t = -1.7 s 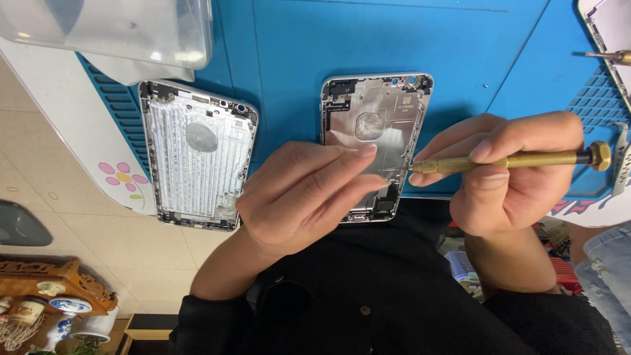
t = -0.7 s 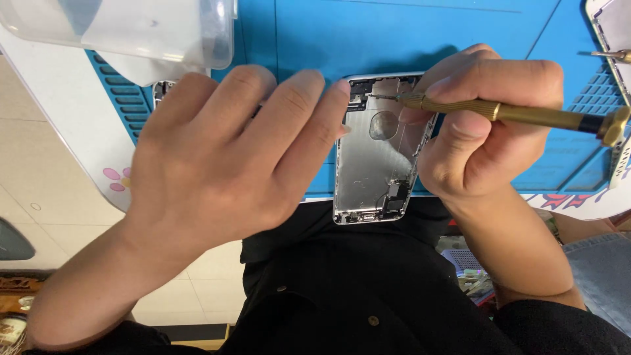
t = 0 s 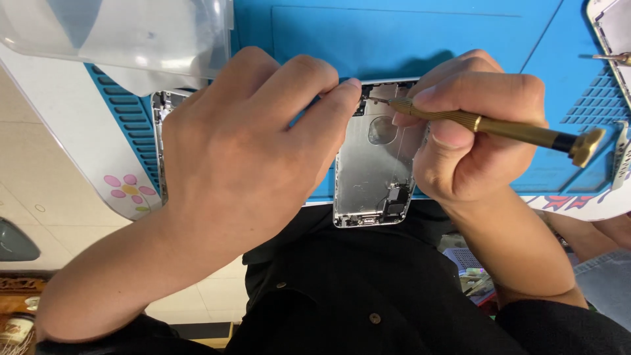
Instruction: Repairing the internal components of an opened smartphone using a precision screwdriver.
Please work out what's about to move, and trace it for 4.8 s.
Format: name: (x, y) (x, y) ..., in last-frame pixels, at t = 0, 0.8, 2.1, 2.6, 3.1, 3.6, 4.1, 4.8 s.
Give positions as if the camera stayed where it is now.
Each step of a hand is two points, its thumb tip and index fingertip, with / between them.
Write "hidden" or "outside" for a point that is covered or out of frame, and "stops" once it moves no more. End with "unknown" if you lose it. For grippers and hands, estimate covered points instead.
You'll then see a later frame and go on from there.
gold precision screwdriver: (488, 125) (479, 131) hidden (390, 161) (417, 136) (415, 148) (400, 151) outside
opened silver phone housing with components: (380, 154) (377, 155) (368, 171) (365, 170) (366, 177) (370, 175) (367, 176) (369, 183)
left hand: (328, 108)/(339, 92) (331, 99)/(332, 99) (319, 133)/(308, 130) (322, 129)/(305, 129) (317, 138)/(307, 136) (317, 138)/(310, 135) (315, 139)/(306, 138) (322, 163)/(324, 154)
right hand: (443, 133)/(450, 93) (430, 138)/(440, 93) (374, 157)/(397, 146) (366, 163)/(396, 166) (385, 158)/(434, 145) (386, 158)/(423, 150) (356, 163)/(396, 152) (563, 156)/(565, 142)

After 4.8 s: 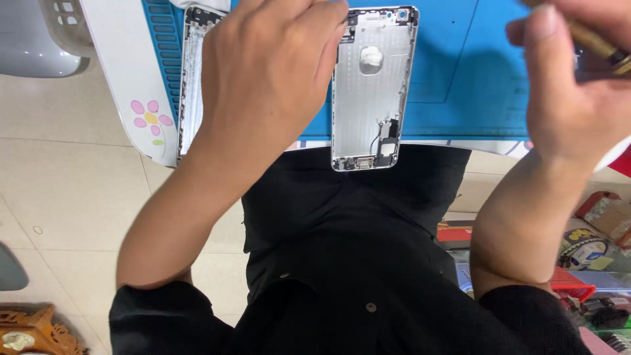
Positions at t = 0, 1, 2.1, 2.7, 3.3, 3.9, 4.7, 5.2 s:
gold precision screwdriver: (587, 37) (509, 172) (467, 276) (461, 278) (455, 241) (456, 5) (445, 27) (436, 42)
opened silver phone housing with components: (372, 89) (381, 108) (381, 108) (381, 108) (381, 108) (365, 70) (373, 57) (368, 56)
left hand: (334, 30)/(336, 17) (367, 227)/(358, 215) (398, 302)/(388, 302) (390, 295)/(379, 295) (387, 287)/(362, 223) (370, 111)/(366, 85) (377, 107)/(373, 78) (372, 103)/(371, 72)
right hand: (531, 47)/(529, 31) (509, 169)/(500, 161) (484, 286)/(455, 260) (471, 289)/(447, 261) (474, 249)/(451, 225) (406, 10)/(421, 6) (394, 29)/(415, 28) (383, 33)/(401, 30)

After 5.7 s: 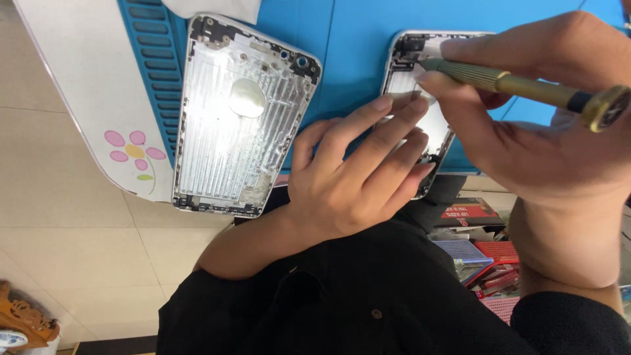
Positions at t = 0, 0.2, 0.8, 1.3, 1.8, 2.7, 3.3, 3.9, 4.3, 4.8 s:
gold precision screwdriver: (508, 83) (460, 83) (483, 110) (537, 69) (536, 59) (536, 57) (539, 58) (535, 61) (530, 58) (562, 64)
opened silver phone housing with components: (429, 113) (426, 115) (425, 117) (420, 112) (419, 105) (421, 106) stops
left hand: (418, 163)/(412, 136) (415, 163)/(412, 137) (411, 161)/(410, 139) (413, 159)/(413, 133) (417, 152)/(414, 126) (416, 154)/(417, 125) (414, 162)/(423, 132) (400, 148)/(418, 124) stops
right hand: (461, 76)/(510, 23) (460, 97)/(484, 81) (463, 110)/(469, 99) (506, 58)/(497, 46) (496, 59)/(498, 37) (491, 47)/(500, 28) (489, 50)/(497, 30) (496, 63)/(490, 40) (492, 55)/(484, 42) (525, 60)/(506, 38)

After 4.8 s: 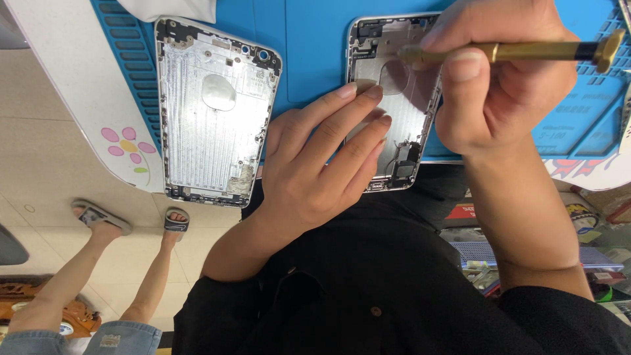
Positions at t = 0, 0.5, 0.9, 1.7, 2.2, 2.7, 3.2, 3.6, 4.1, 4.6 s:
gold precision screwdriver: (503, 51) (405, 85) (390, 95) (434, 52) (495, 62) (581, 85) outside outside (610, 87) (510, 98)
opened silver phone housing with components: (391, 104) (391, 107) (392, 103) (386, 99) (380, 107) (377, 111) (370, 98) (374, 93) (378, 93) (384, 98)
left hand: (371, 139)/(383, 117) (372, 136)/(374, 119) (370, 133)/(372, 115) (368, 134)/(373, 114) (360, 135)/(368, 117) (350, 132)/(364, 118) (351, 118)/(362, 103) (368, 115)/(359, 63) (382, 113)/(352, 40) (366, 104)/(336, 46)
right hand: (466, 49)/(452, 30) (430, 63)/(418, 56) (430, 57)/(409, 45) (446, 49)/(434, 49) outside/(533, 43) (620, 82)/(566, 79) outside/(604, 88) outside outside/(589, 85) (528, 96)/(513, 64)

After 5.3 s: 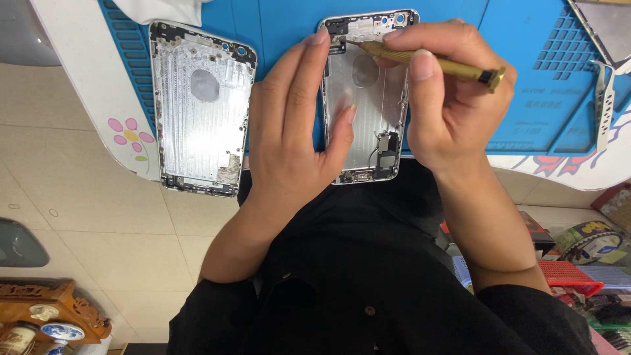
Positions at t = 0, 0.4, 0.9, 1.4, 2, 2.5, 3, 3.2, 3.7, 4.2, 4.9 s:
gold precision screwdriver: (429, 61) (447, 89) (442, 95) (447, 98) (446, 98) (447, 97) (452, 37) (472, 5) (445, 49) (438, 54) (413, 82)
left hand: (342, 108)/(314, 52) (356, 112)/(336, 80) (349, 106)/(341, 95) (351, 110)/(347, 100) (351, 110)/(347, 100) (352, 111)/(346, 98) (352, 99)/(295, 46) (351, 97)/(298, 44) (351, 94)/(300, 41) (351, 91)/(304, 27) (348, 90)/(308, 36)
right hand: (417, 50)/(399, 48) (448, 78)/(422, 81) (441, 84)/(416, 87) (447, 87)/(420, 93) (442, 83)/(417, 89) (442, 84)/(417, 86) (450, 46)/(434, 33) (433, 26)/(429, 11) (387, 52)/(401, 31) (376, 54)/(390, 39) (340, 80)/(368, 45)

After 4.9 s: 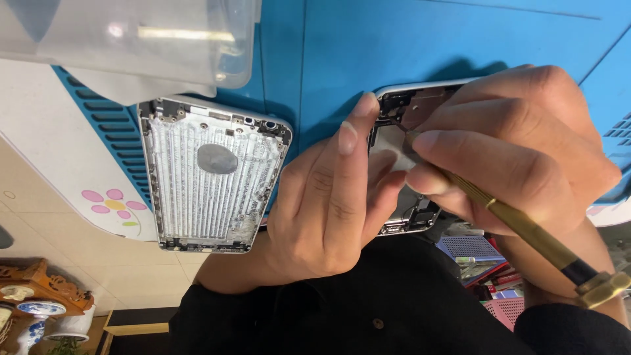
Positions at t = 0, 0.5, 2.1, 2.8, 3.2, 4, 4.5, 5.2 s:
gold precision screwdriver: (498, 209) (484, 158) hidden hidden hidden hidden hidden (566, 244)
opened silver phone housing with components: (414, 160) (413, 170) (407, 199) (400, 196) (400, 192) (407, 191) (424, 215) (402, 217)
left hand: (388, 166)/(349, 123) (375, 162)/(335, 126) (381, 185)/(334, 168) (383, 178)/(331, 166) (381, 178)/(330, 165) (391, 168)/(337, 154) (409, 187)/(363, 184) (244, 200)/(71, 193)
right hand: (384, 167)/(434, 138) (406, 149)/(426, 119) (429, 174)/(451, 161) (469, 187)/(453, 167) (482, 161)/(490, 156) (529, 183)/(519, 176) unknown

